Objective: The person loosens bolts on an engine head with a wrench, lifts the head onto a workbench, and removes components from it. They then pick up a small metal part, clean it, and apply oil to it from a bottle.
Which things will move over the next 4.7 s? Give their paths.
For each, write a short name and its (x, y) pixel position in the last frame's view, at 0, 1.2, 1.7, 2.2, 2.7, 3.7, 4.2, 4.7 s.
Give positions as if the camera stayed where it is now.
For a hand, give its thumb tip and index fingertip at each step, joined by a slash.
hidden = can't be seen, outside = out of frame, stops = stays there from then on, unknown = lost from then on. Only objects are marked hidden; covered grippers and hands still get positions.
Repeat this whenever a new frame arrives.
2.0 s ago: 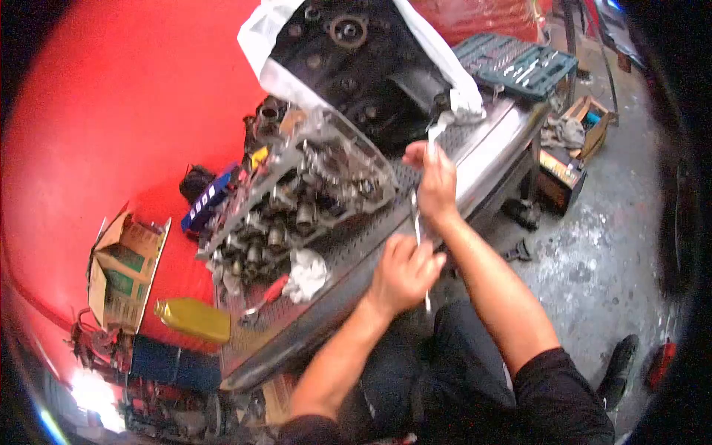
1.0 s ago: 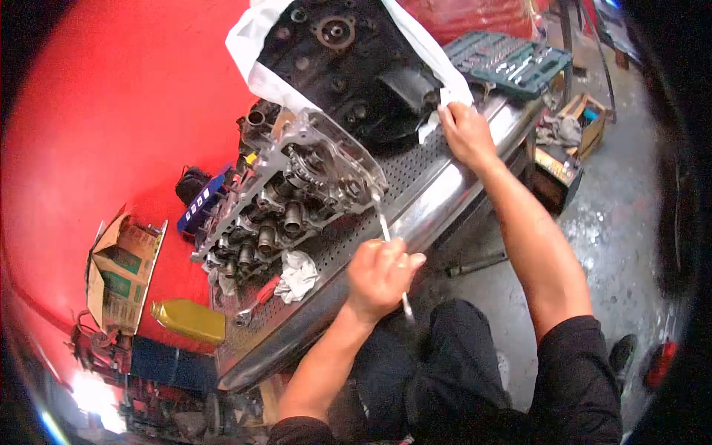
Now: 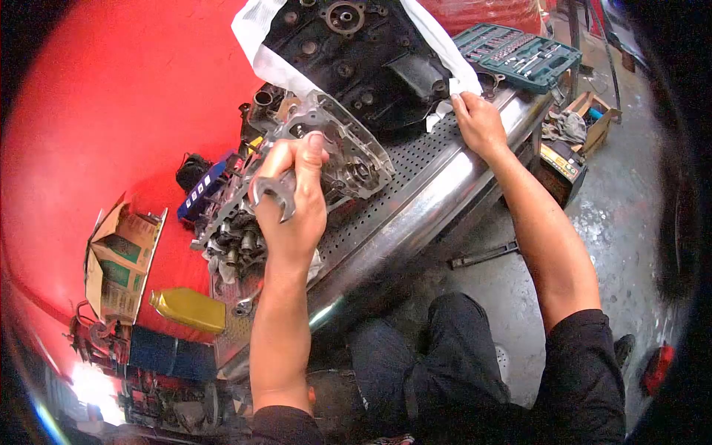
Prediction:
steel open-end wrench: (289, 184) (275, 191) (364, 227) (343, 205) (294, 205) (281, 181) (371, 215) (254, 141)
left hand: (316, 145)/(316, 162) (308, 152)/(308, 180) (395, 230)/(385, 243) (369, 181)/(358, 194) (321, 169)/(323, 194) (308, 142)/(310, 174) (397, 215)/(386, 226) (294, 109)/(283, 150)

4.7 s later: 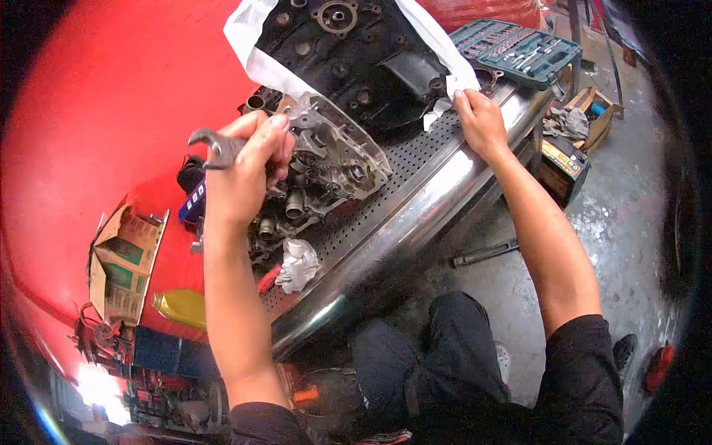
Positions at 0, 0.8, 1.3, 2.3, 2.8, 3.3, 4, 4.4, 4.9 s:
steel open-end wrench: (243, 149) (260, 188) (392, 253) (265, 302) (262, 302) (264, 300) (265, 306) stops
left hand: (281, 116)/(272, 157) (288, 144)/(293, 177) (411, 247)/(398, 250) (273, 295)/(266, 300) (270, 296)/(262, 300) (274, 297)/(267, 300) (270, 299)/(266, 303) stops
right hand: (458, 92)/(463, 100) (458, 93)/(464, 104) (459, 94)/(463, 102) (276, 150)/(301, 142) (277, 140)/(305, 130) (280, 144)/(301, 135) (351, 196)/(373, 196) (280, 147)/(305, 140) (283, 143)/(310, 137)

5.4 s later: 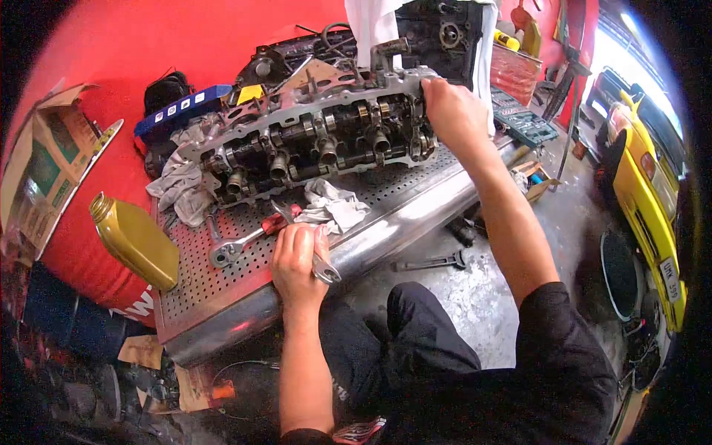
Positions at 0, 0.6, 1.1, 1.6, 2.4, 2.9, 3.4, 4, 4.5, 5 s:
steel open-end wrench: (306, 243) (308, 243) (308, 247) (306, 248) (308, 246) (386, 186) (390, 79) (433, 197) (424, 145) (403, 153)
left hand: (318, 229)/(313, 233) (317, 231)/(313, 234) (318, 235)/(314, 238) (317, 235)/(311, 240) (315, 237)/(312, 236) (418, 165)/(416, 174) (417, 68)/(409, 95) (450, 197)/(443, 204) (434, 138)/(421, 144) (430, 134)/(414, 146)
right hand: (428, 82)/(438, 101) (428, 108)/(438, 110) (430, 102)/(440, 106) (426, 111)/(429, 71) (432, 100)/(433, 72) (455, 80)/(429, 71) (439, 87)/(428, 73) (429, 36)/(415, 41) (402, 33)/(398, 56) (400, 35)/(392, 58)

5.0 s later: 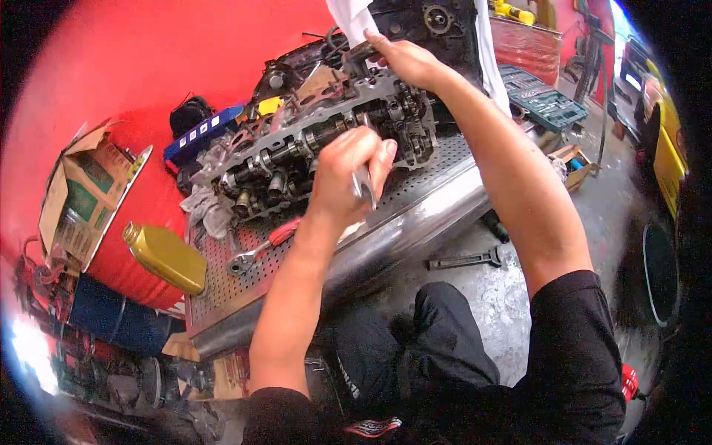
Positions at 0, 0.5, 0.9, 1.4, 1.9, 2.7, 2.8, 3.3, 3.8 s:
steel open-end wrench: (365, 169) (409, 204) (258, 264) (247, 271) stops
left hand: (390, 144)/(377, 159) (424, 216)/(417, 214) (268, 255)/(265, 264) (300, 216)/(281, 204) (334, 141)/(330, 138) (326, 141)/(319, 137) (332, 145)/(326, 141) (337, 142)/(329, 135) (336, 140)/(329, 141)

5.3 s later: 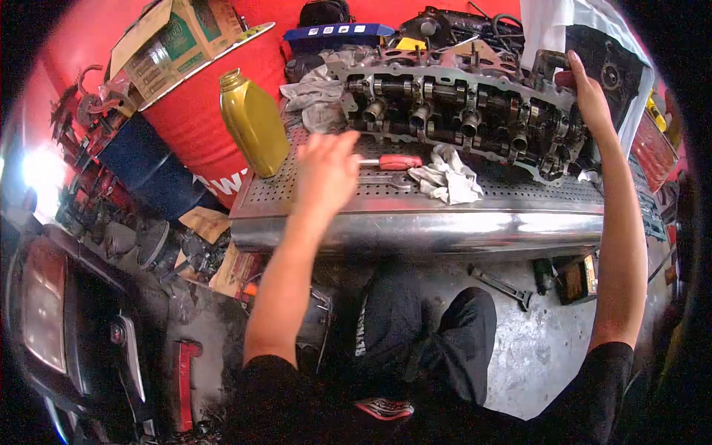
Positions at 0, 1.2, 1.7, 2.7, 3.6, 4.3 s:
steel open-end wrench: (365, 181) (340, 158) (437, 245) (470, 217) (546, 167) (520, 142)
left hand: (356, 157)/(354, 135) (340, 181)/(345, 174) (427, 259)/(430, 239) (489, 231)/(492, 227) (548, 189)/(553, 180) (549, 148)/(552, 116)
right hand: (571, 56)/(560, 76) (582, 89)/(590, 80) (468, 234)/(444, 239) (610, 84)/(592, 77) (546, 53)/(546, 52) (546, 53)/(551, 55)

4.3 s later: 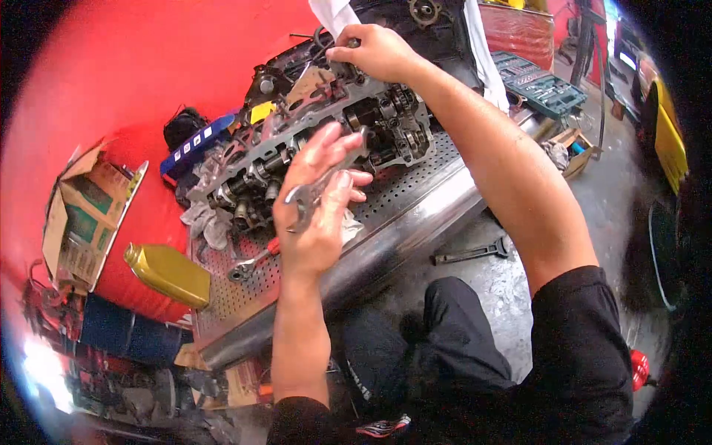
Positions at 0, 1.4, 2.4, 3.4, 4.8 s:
steel open-end wrench: (325, 181) (356, 110) (408, 207) (349, 123) (376, 121)
left hand: (343, 172)/(333, 135) (364, 103)/(354, 107) (426, 214)/(421, 214) (377, 120)/(359, 133) (391, 115)/(372, 125)

